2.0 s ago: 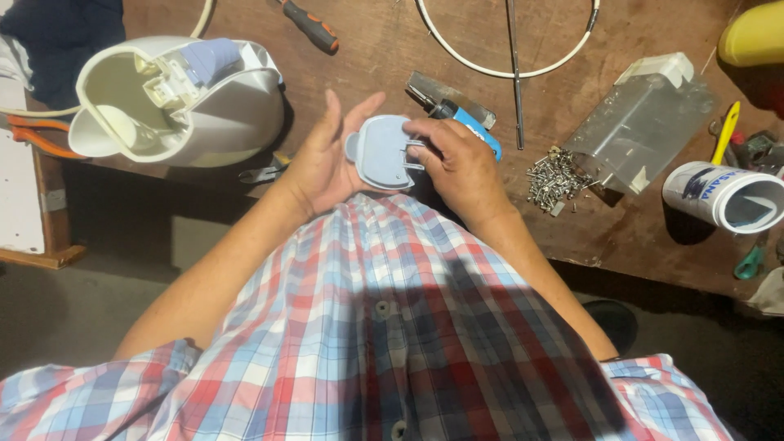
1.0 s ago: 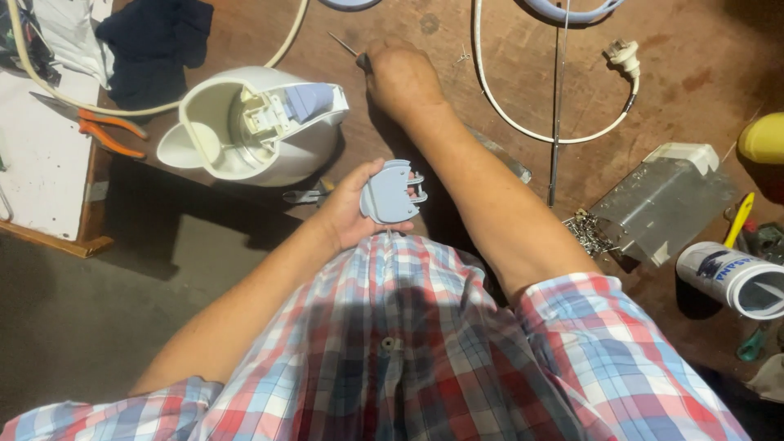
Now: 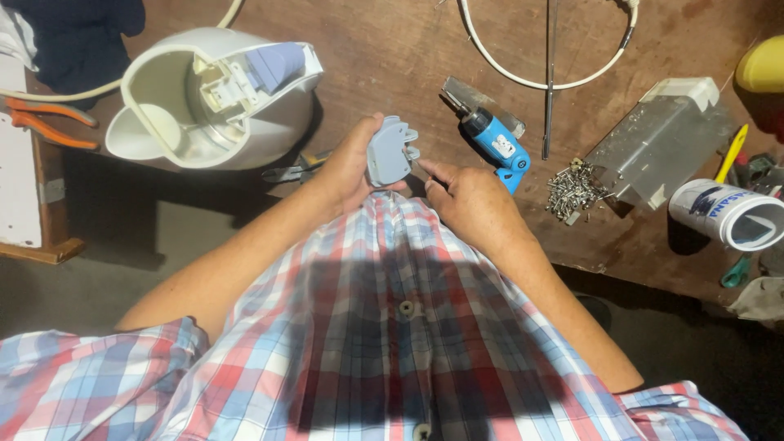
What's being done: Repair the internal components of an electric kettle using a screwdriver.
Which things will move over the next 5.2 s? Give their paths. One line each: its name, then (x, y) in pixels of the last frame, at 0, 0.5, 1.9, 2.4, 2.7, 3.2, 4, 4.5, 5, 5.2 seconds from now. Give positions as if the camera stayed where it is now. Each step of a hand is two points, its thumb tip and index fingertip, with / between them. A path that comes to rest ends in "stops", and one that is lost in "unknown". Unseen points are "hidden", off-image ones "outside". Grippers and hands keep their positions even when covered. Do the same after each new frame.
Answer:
light blue plastic kettle lid: (390, 151) (393, 157) (388, 153) (389, 156) (388, 158) (389, 160) (396, 161) (404, 145) stops
screwdriver with black and orange handle: (439, 186) (430, 190) (433, 186) (431, 189) (432, 189) (434, 194) (433, 189) (425, 164) stops
left hand: (385, 111)/(406, 129) (396, 114)/(407, 133) (388, 112)/(407, 133) (390, 114)/(408, 136) (387, 116)/(408, 138) (390, 121)/(410, 141) (411, 129)/(418, 145) (402, 116)/(419, 131) (397, 111)/(410, 126) (394, 117)/(408, 135)
right hand: (428, 189)/(419, 169) (430, 192)/(419, 173) (427, 192)/(421, 185) (422, 194)/(420, 193) (429, 196)/(421, 187) (428, 199)/(422, 187) (424, 196)/(414, 181) (391, 175)/(421, 155) stops

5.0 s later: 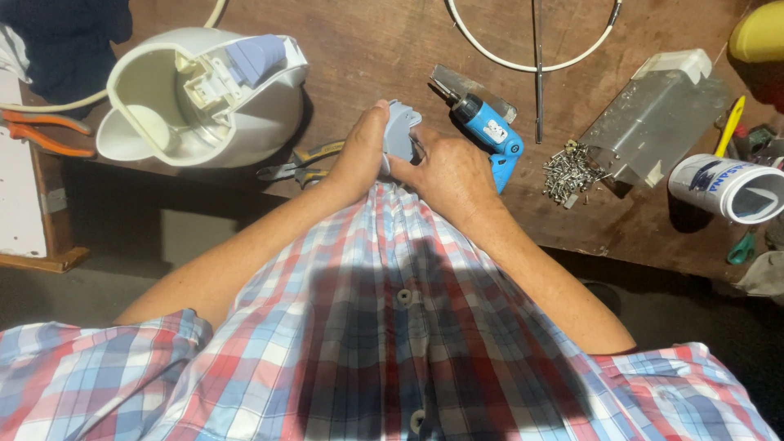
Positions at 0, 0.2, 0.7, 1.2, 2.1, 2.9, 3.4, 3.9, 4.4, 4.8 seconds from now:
screwdriver with black and orange handle: (420, 152) (419, 152) (419, 154) (442, 159) (461, 142) (451, 135) (453, 129) (461, 144) (461, 144) (471, 146)
left hand: (387, 101)/(403, 116) (385, 108)/(400, 125) (383, 110)/(397, 128) (382, 95)/(413, 122) (421, 182)/(407, 85) (393, 151)/(415, 99) (395, 149)/(401, 87) (420, 187)/(400, 90) (425, 192)/(403, 99) (421, 184)/(398, 93)
right hand: (383, 159)/(416, 141) (383, 161)/(418, 144) (383, 163)/(419, 147) (416, 167)/(433, 137) (440, 129)/(435, 147) (432, 128)/(430, 123) (433, 122)/(434, 120) (436, 130)/(433, 145) (441, 129)/(441, 139) (451, 133)/(443, 133)

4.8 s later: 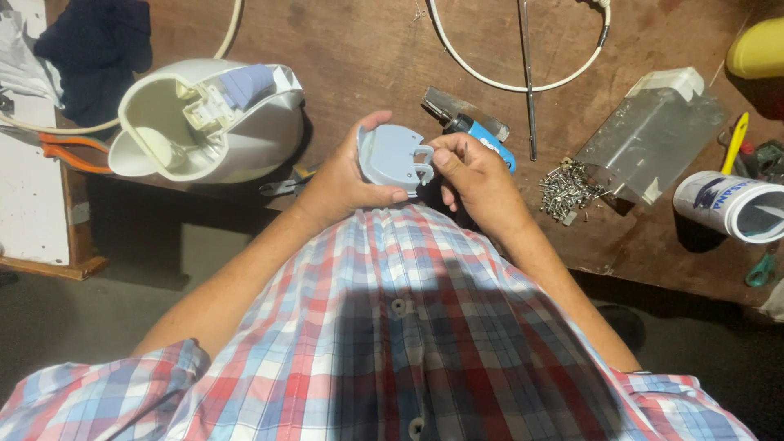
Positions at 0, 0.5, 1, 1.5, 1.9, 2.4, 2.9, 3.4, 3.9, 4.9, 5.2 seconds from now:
light blue plastic kettle lid: (393, 157) (390, 138) (391, 139) (391, 147) (395, 148) (403, 150) (393, 138) (388, 130) (391, 137) (390, 148) (413, 174)
screwdriver with black and orange handle: (457, 164) (461, 190) (459, 183) (464, 199) (454, 196) (449, 201) (432, 192) (428, 192) (433, 191) (469, 226) (481, 177)
left hand: (408, 201)/(388, 115) (418, 157)/(372, 106) (423, 146)/(376, 122) (407, 192)/(379, 112) (410, 194)/(384, 114) (421, 197)/(387, 115) (420, 174)/(370, 101) (420, 160)/(357, 97) (420, 171)/(362, 99) (410, 192)/(372, 113) (420, 229)/(407, 125)
right hand: (437, 152)/(430, 152) (447, 194)/(438, 168) (446, 186)/(438, 166) (454, 207)/(447, 189) (450, 204)/(442, 192) (428, 206)/(433, 200) (425, 205)/(429, 196) (420, 193)/(414, 175) (416, 197)/(418, 191) (471, 238)/(481, 234) (462, 183)/(466, 165)

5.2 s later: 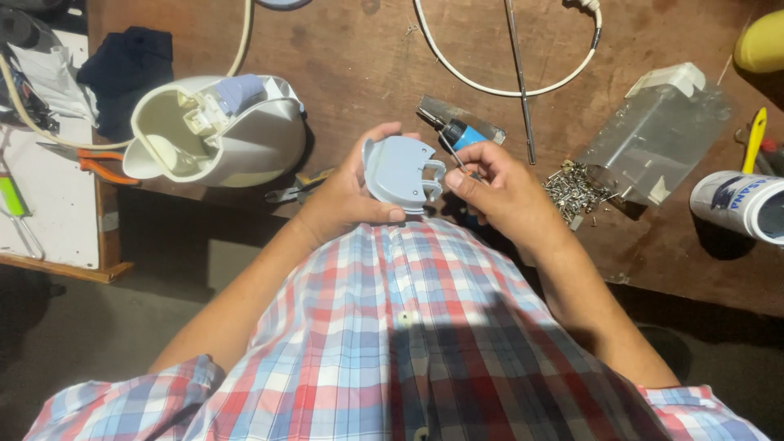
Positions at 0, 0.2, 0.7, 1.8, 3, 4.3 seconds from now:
light blue plastic kettle lid: (401, 172) (406, 184) (409, 188) (424, 188) (439, 201) (392, 145)
screwdriver with black and orange handle: (468, 173) (452, 175) (464, 179) (473, 193) (489, 212) (432, 168)
left hand: (407, 224)/(395, 125) (407, 238)/(406, 135) (410, 239)/(404, 150) (389, 169)/(403, 157) (403, 189)/(407, 173) (366, 128)/(386, 117)
right hand: (448, 178)/(454, 162) (433, 185)/(439, 186) (439, 182)/(450, 181) (452, 189)/(462, 189) (467, 204)/(477, 204) (400, 171)/(415, 157)

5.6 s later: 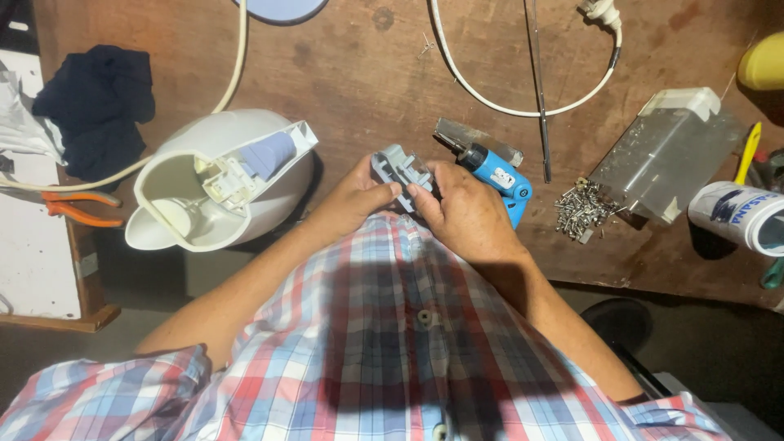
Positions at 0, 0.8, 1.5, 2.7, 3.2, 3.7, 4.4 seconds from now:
light blue plastic kettle lid: (399, 175) (395, 172) (391, 168) (387, 166) (360, 176) (357, 152) (394, 165)
screwdriver with black and orange handle: (435, 187) hidden hidden hidden (455, 177) (443, 189) (452, 190)
left hand: (404, 191)/(402, 159) (391, 184)/(390, 164) (397, 175)/(388, 161) (393, 171)/(383, 163) (365, 191)/(354, 146) (364, 138)/(355, 150) (404, 197)/(377, 125)
right hand: (409, 190)/(426, 171) (409, 179)/(420, 158) (402, 174)/(408, 157) (401, 172)/(401, 160) (433, 177)/(432, 169) (421, 190)/(419, 184) (416, 203)/(428, 173)

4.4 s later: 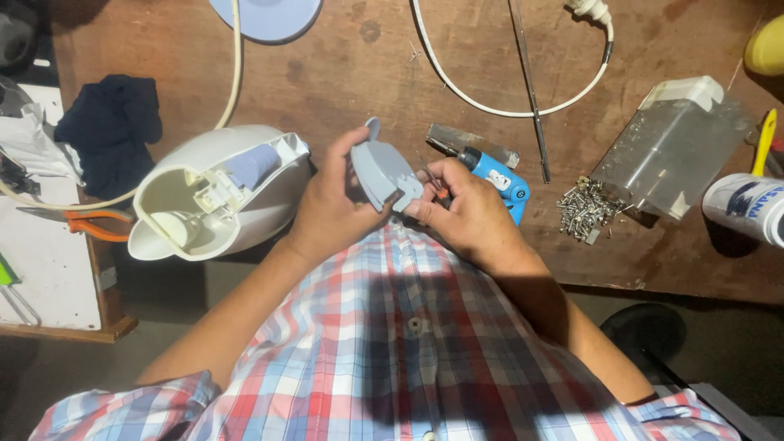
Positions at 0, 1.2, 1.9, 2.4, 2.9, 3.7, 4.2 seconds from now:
light blue plastic kettle lid: (385, 172) (392, 196) (396, 200) (395, 172) (400, 202) (409, 206) (406, 207)
screwdriver with black and orange handle: (443, 194) (439, 217) (443, 221) (444, 212) (444, 204) (441, 195) (443, 203)
left hand: (396, 202)/(365, 133) (396, 238)/(390, 149) (389, 232)/(394, 146) (387, 189)/(404, 153) (401, 165)/(404, 176) (410, 185)/(399, 197) (405, 192)/(392, 207)
right hand: (408, 208)/(420, 178) (411, 219)/(424, 222) (418, 224)/(434, 228) (421, 205)/(426, 213) (423, 172)/(420, 201) (418, 180)/(417, 197) (415, 187)/(415, 191)

